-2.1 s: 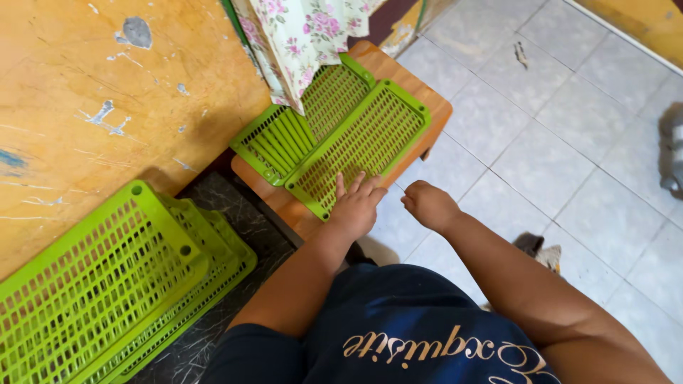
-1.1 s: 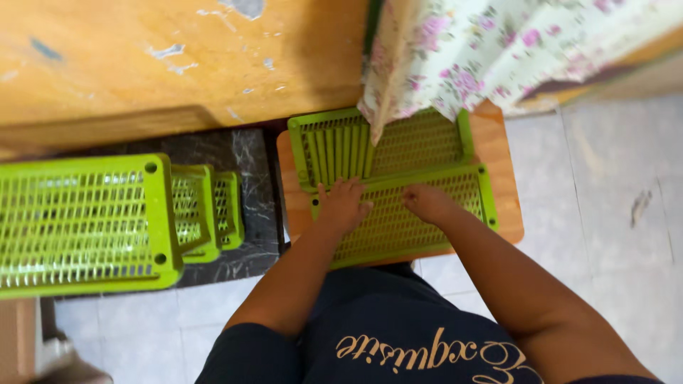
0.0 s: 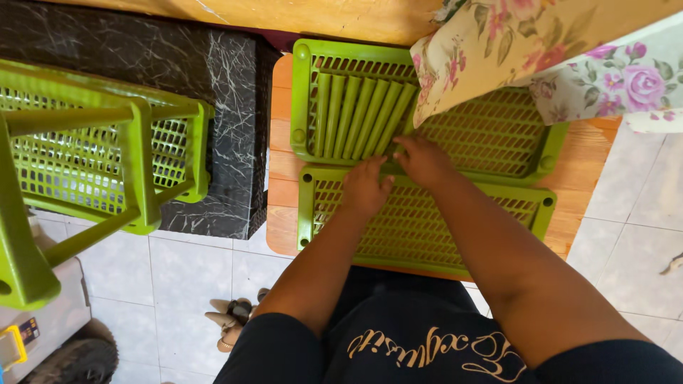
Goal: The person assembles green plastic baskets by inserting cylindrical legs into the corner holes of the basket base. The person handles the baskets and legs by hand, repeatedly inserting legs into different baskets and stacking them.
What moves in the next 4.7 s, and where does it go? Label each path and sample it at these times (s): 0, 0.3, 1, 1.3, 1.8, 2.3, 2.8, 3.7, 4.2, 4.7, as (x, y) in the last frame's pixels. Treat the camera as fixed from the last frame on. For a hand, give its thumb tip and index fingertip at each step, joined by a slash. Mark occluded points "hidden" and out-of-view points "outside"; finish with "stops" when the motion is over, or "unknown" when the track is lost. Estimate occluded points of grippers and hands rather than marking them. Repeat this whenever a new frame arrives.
green plastic tube leg: (409, 127) (409, 137) (326, 217) (214, 260) outside outside outside outside outside outside
left hand: (390, 178)/(382, 155) (390, 180)/(384, 160) (353, 214)/(347, 196) (248, 258)/(233, 231) outside outside outside outside outside outside
right hand: (397, 156)/(396, 138) (408, 151)/(408, 143) (359, 248)/(355, 241) (252, 262)/(246, 227) (36, 234)/(30, 200) outside outside outside outside outside

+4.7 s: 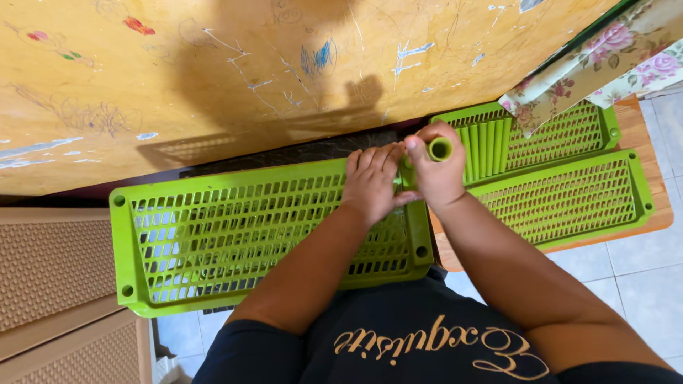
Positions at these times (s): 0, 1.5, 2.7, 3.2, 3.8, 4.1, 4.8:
green plastic tube leg: (429, 155) (437, 160) (439, 211) stops
green plastic tube leg: (506, 145) (506, 145) (506, 145) (506, 145) (506, 145) (517, 172) (526, 171)
left hand: (416, 200)/(399, 146) (416, 199)/(400, 154) (540, 230)/(539, 204) (531, 225)/(524, 203) (545, 205)/(533, 187) (527, 205)/(512, 192) (522, 203)/(508, 196)
right hand: (404, 140)/(418, 145) (403, 139)/(420, 124) (546, 217)/(547, 192) (548, 215)/(547, 200) (550, 195)/(547, 182) (528, 200)/(522, 187) (529, 199)/(525, 190)

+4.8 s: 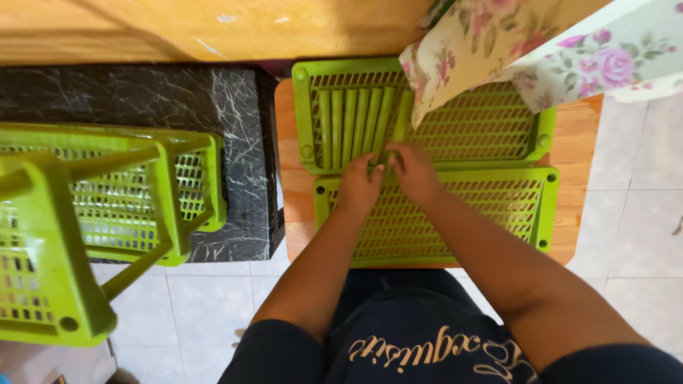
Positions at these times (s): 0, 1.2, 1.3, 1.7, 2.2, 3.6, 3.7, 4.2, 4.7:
green plastic tube leg: (401, 123) (244, 279) (202, 296) outside outside outside outside hidden hidden
left hand: (380, 166)/(370, 152) (259, 281)/(261, 247) (230, 293)/(232, 258) (59, 289)/(1, 260) (61, 282)/outside (64, 255)/(50, 164) (61, 257)/(44, 164) (68, 255)/(64, 161) (66, 252)/(49, 163)
right hand: (392, 162)/(391, 150) (266, 262)/(270, 222) (242, 260)/(240, 223) (100, 256)/(95, 223) outside outside outside outside outside

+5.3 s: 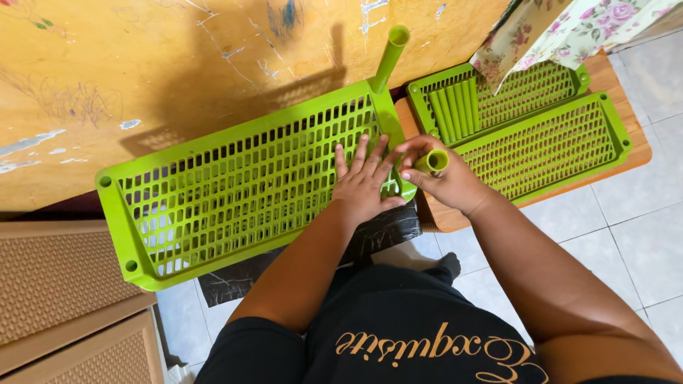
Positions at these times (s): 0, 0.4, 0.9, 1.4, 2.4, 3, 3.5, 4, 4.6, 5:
green plastic tube leg: (425, 166) (422, 167) (397, 181) stops
green plastic tube leg: (474, 105) (474, 105) (474, 105) (474, 105) (474, 105) (490, 128) (495, 126) (558, 125) (667, 151) outside
left hand: (406, 204)/(396, 149) (401, 207)/(387, 162) (471, 220)/(477, 208) (514, 209)/(531, 179) (495, 162)/(481, 153) (482, 151)/(472, 152) (485, 153)/(469, 151) (526, 151)/(511, 139) (593, 164)/(583, 140) (597, 187)/(596, 166)
right hand: (404, 175)/(404, 151) (401, 164)/(416, 151) (457, 189)/(456, 153) (527, 171)/(520, 162) (517, 147)/(510, 142) (483, 151)/(475, 147) (483, 153)/(479, 148) (526, 148)/(527, 137) (589, 172)/(599, 145) (604, 193)/(613, 169)

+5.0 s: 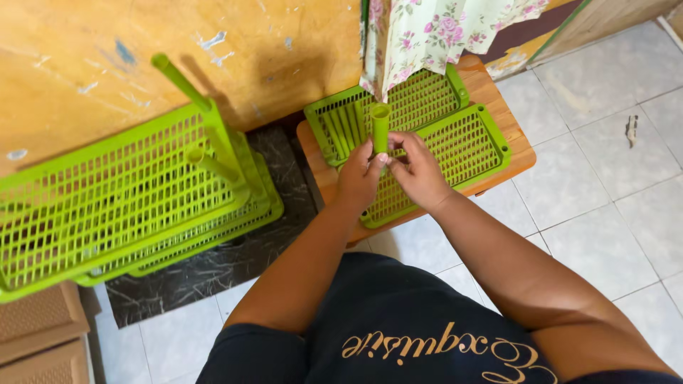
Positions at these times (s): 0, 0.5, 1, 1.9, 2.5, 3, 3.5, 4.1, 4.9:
green plastic tube leg: (381, 132) (313, 169) (140, 224) outside outside outside outside outside outside
left hand: (383, 156)/(384, 138) (318, 192)/(315, 168) (164, 238)/(170, 221) outside outside outside outside outside outside
right hand: (387, 160)/(387, 137) (318, 185)/(314, 169) (129, 242)/(125, 223) outside outside outside outside outside outside

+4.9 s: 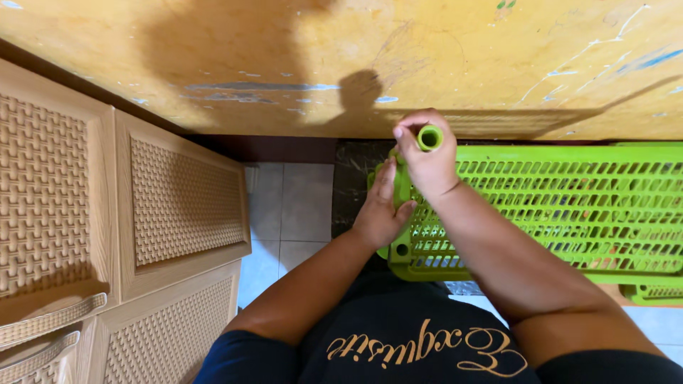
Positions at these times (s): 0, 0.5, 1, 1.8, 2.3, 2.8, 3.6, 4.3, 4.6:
green plastic tube leg: (420, 144) (426, 140) (437, 153) (437, 153) hidden hidden hidden hidden hidden
green plastic tube leg: (658, 209) (658, 209) (658, 209) (658, 209) (658, 209) (658, 209) (658, 209) (640, 194) (661, 196)
left hand: (414, 205)/(389, 159) (414, 204)/(392, 161) (537, 252)/(552, 229) outside outside outside outside/(676, 222) (644, 224)/(628, 213) (641, 224)/(622, 211)
right hand: (396, 132)/(401, 128) (397, 124)/(421, 103) (548, 205)/(567, 161) outside outside outside outside (628, 229)/(624, 213) (647, 222)/(647, 214)

